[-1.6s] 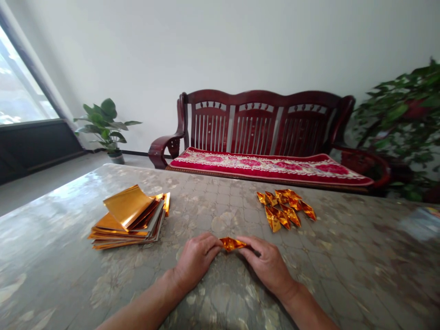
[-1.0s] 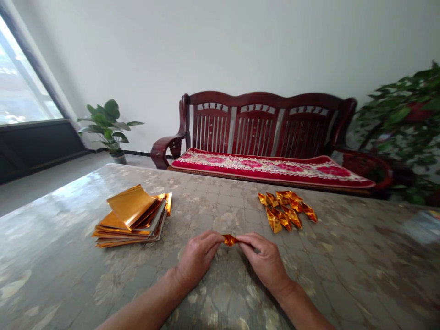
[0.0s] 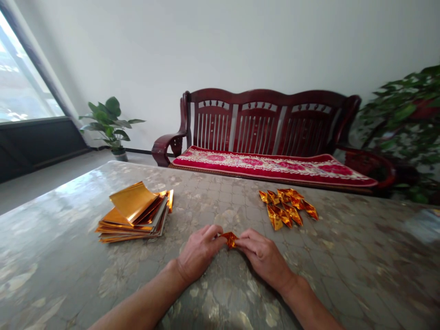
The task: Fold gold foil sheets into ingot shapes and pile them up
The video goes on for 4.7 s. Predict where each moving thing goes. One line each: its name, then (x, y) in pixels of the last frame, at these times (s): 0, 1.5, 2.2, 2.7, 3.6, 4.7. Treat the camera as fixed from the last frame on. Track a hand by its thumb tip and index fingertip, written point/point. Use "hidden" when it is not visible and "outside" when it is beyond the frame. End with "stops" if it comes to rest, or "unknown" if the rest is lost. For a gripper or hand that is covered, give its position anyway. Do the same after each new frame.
left hand: (219, 242)/(228, 242) (219, 239)/(231, 240) (218, 239)/(229, 246) (220, 238)/(228, 241) (218, 233)/(220, 237) (217, 238)/(219, 233)
right hand: (240, 245)/(231, 245) (241, 244)/(230, 246) (244, 246)/(233, 251) (246, 243)/(233, 245) (242, 239)/(236, 240) (244, 243)/(236, 225)

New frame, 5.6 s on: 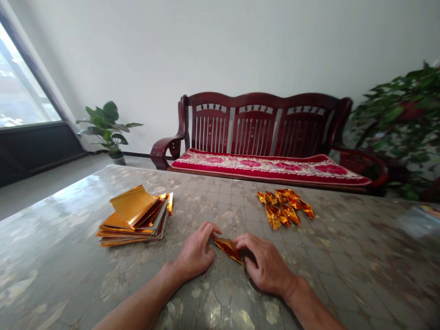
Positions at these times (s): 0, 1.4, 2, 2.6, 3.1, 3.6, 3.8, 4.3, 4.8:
folded gold foil ingot: (228, 248) (252, 215) (307, 209) stops
left hand: (207, 250)/(220, 236) (217, 227)/(219, 225) (220, 236)/(222, 240) stops
right hand: (252, 259)/(238, 251) (268, 224)/(260, 222) (321, 221)/(314, 217) (312, 224)/(306, 220) (311, 225)/(303, 219) stops

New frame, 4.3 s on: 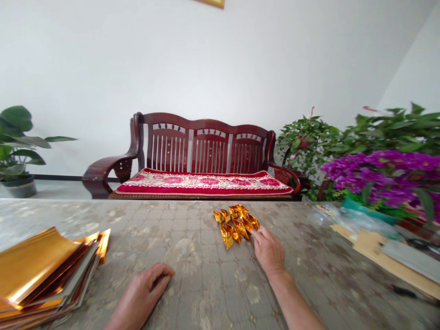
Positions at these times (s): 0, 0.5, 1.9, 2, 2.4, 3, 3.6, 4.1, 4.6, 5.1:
folded gold foil ingot: (252, 223) (252, 223) (188, 254) (186, 256) (184, 258) (185, 260) (184, 261) (186, 258) (183, 260) (185, 264)
left hand: (171, 276)/(174, 282) (170, 276)/(173, 281) (200, 271)/(195, 270) (200, 269)/(196, 270) (196, 269)/(194, 273) (196, 273)/(193, 282) (195, 273)/(192, 282) (194, 272)/(189, 283) (192, 274)/(186, 280) (192, 276)/(188, 287)
right hand: (256, 235)/(250, 231) (257, 237)/(250, 230) (200, 262)/(197, 259) (198, 266)/(195, 264) (196, 270)/(193, 271) (195, 272)/(191, 273) (193, 275)/(190, 275) (195, 274)/(191, 275) (195, 277)/(190, 276) (193, 280)/(193, 256)

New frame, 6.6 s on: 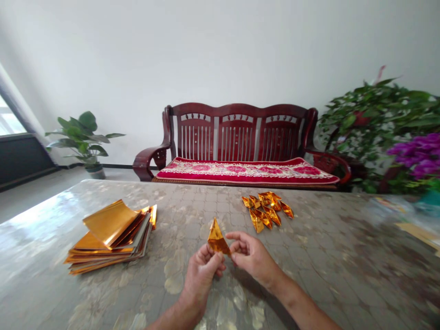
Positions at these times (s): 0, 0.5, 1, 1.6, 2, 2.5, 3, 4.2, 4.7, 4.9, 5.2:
folded gold foil ingot: (217, 238) (234, 256) (235, 259) (231, 271) (231, 275) (219, 245) (220, 246) (220, 245) (222, 247) (223, 248) (224, 250)
left hand: (225, 251)/(221, 257) (242, 271)/(232, 276) (232, 256)/(232, 264) (225, 256)/(227, 264) (226, 258)/(228, 269) (210, 239)/(212, 247) (215, 243)/(214, 244) (213, 239)/(211, 244) (220, 245)/(216, 249) (220, 247)/(217, 251) (222, 250)/(218, 252)
right hand: (229, 257)/(226, 238) (242, 245)/(233, 229) (237, 245)/(233, 242) (231, 254)/(225, 251) (233, 252)/(224, 248) (229, 262)/(228, 252) (232, 256)/(222, 255) (246, 261)/(225, 248) (237, 252)/(229, 250) (236, 254)/(227, 253) (235, 254)/(226, 254)

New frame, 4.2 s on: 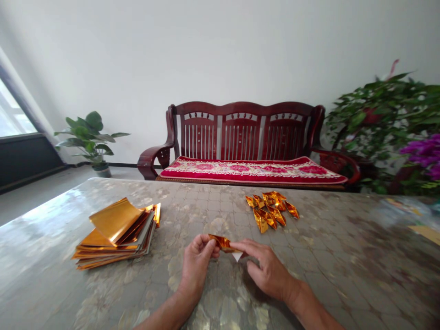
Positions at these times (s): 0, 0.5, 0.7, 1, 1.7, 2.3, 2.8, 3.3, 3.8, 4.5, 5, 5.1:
folded gold foil ingot: (223, 244) (226, 246) (227, 247) (228, 249) (231, 249) (229, 251) (229, 255) (229, 259) (229, 245) (226, 247) stops
left hand: (217, 238)/(214, 243) (223, 244)/(219, 248) (223, 246)/(220, 250) (225, 249)/(221, 251) (226, 248)/(225, 252) (225, 252)/(224, 253) (225, 256)/(226, 259) (225, 260)/(230, 267) (220, 246)/(220, 247) (215, 247)/(219, 237) (215, 253)/(224, 258) (215, 254)/(224, 258)
right hand: (249, 261)/(228, 247) (240, 252)/(232, 249) (239, 254)/(230, 253) (239, 254)/(229, 253) (237, 250)/(231, 241) (234, 254)/(228, 258) (235, 256)/(230, 263) (239, 261)/(232, 270) (242, 249)/(235, 245) (242, 255)/(234, 258) (244, 254)/(237, 258) (245, 252)/(237, 257)

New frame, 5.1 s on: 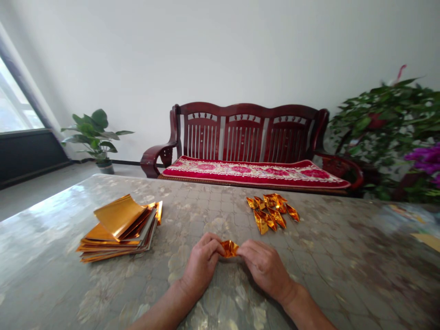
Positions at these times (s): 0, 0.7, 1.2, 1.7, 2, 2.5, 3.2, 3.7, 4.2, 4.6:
folded gold foil ingot: (229, 248) (236, 234) (290, 211) stops
left hand: (215, 253)/(224, 257) (214, 244)/(221, 230) (217, 245)/(224, 244) (222, 249)/(227, 256) (220, 251)/(226, 259) (219, 253)/(226, 261) (218, 253)/(228, 259) (227, 272)/(241, 278) (161, 218)/(173, 217) (134, 223)/(135, 218)
right hand: (244, 252)/(236, 257) (253, 244)/(245, 244) (301, 226)/(294, 220) (301, 229)/(293, 223) (300, 229)/(292, 222) (298, 230)/(291, 220) (290, 228)/(282, 217) (259, 243)/(244, 237) (253, 250)/(236, 251) (251, 250)/(234, 251)

